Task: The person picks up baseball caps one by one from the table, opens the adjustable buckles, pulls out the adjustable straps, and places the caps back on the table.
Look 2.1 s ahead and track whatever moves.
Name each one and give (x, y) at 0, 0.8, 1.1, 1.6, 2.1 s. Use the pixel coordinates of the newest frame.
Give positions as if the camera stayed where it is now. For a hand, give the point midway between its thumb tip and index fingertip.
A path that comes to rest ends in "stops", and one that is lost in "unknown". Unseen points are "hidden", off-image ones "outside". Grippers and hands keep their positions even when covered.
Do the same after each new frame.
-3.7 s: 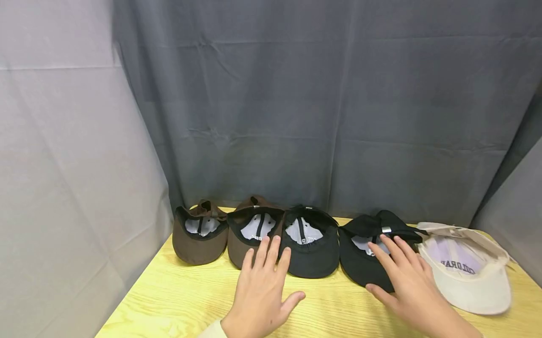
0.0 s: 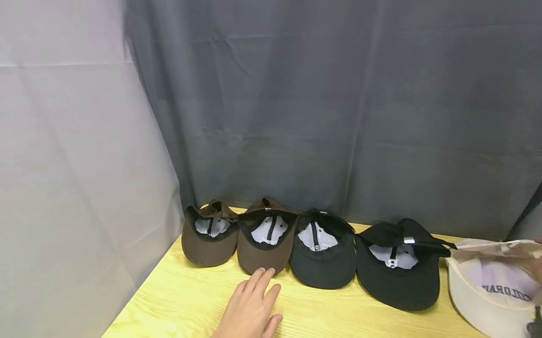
white COLORADO baseball cap: (498, 286) (516, 290) (534, 269) (497, 253) (404, 279)
left hand: (287, 298) (290, 299) (296, 299) (296, 297) (307, 277)

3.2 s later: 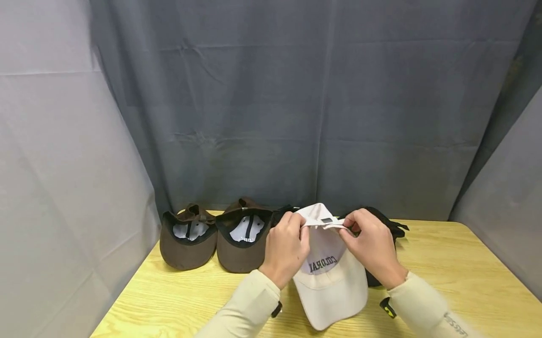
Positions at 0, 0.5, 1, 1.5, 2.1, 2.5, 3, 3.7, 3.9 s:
white COLORADO baseball cap: (327, 265) (323, 269) (325, 265) (338, 267) (338, 274) (341, 276) (347, 279) (323, 279) (321, 278)
left hand: (311, 225) (304, 229) (304, 238) (319, 222) (335, 225) (337, 226) (339, 224) (336, 224) (332, 226)
right hand: (350, 226) (340, 228) (344, 220) (348, 218) (349, 221) (349, 219) (349, 226) (343, 230) (340, 230)

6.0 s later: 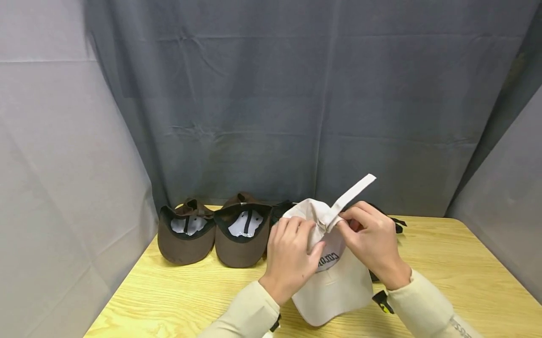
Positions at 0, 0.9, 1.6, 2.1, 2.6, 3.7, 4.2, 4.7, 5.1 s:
white COLORADO baseball cap: (329, 262) (325, 271) (322, 278) (323, 278) (321, 279) (322, 280) (321, 283) stops
left hand: (325, 231) (321, 225) (317, 227) (318, 225) (314, 227) (319, 224) (317, 226) (321, 224) (317, 229)
right hand: (347, 219) (337, 223) stops

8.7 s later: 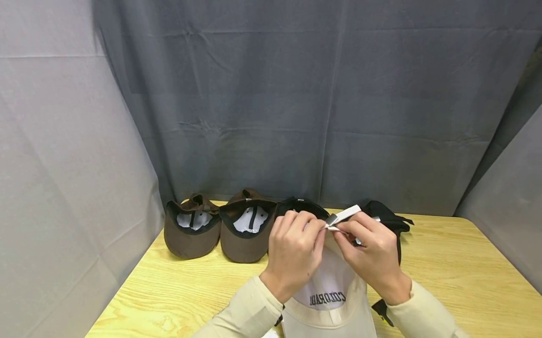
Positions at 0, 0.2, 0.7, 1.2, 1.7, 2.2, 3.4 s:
white COLORADO baseball cap: (329, 286) (329, 287) (329, 287) (329, 288) (330, 288) (329, 288) (338, 279)
left hand: (329, 223) (329, 223) (327, 223) (330, 222) (325, 224) (320, 216) (317, 228)
right hand: (343, 228) (343, 227) (344, 224) (343, 227) (347, 222) (343, 222) (353, 217)

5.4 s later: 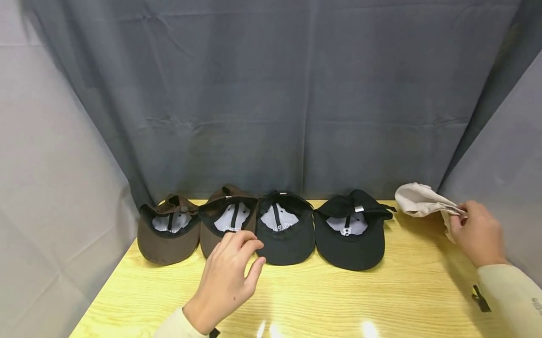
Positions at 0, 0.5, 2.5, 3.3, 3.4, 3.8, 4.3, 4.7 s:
white COLORADO baseball cap: (426, 204) (431, 224) stops
left hand: (271, 252) (269, 256) (265, 267) (264, 268) (263, 268) (263, 268) stops
right hand: (459, 212) (426, 251) (444, 261) (428, 238) (427, 235) (399, 219) (386, 210) (382, 209)

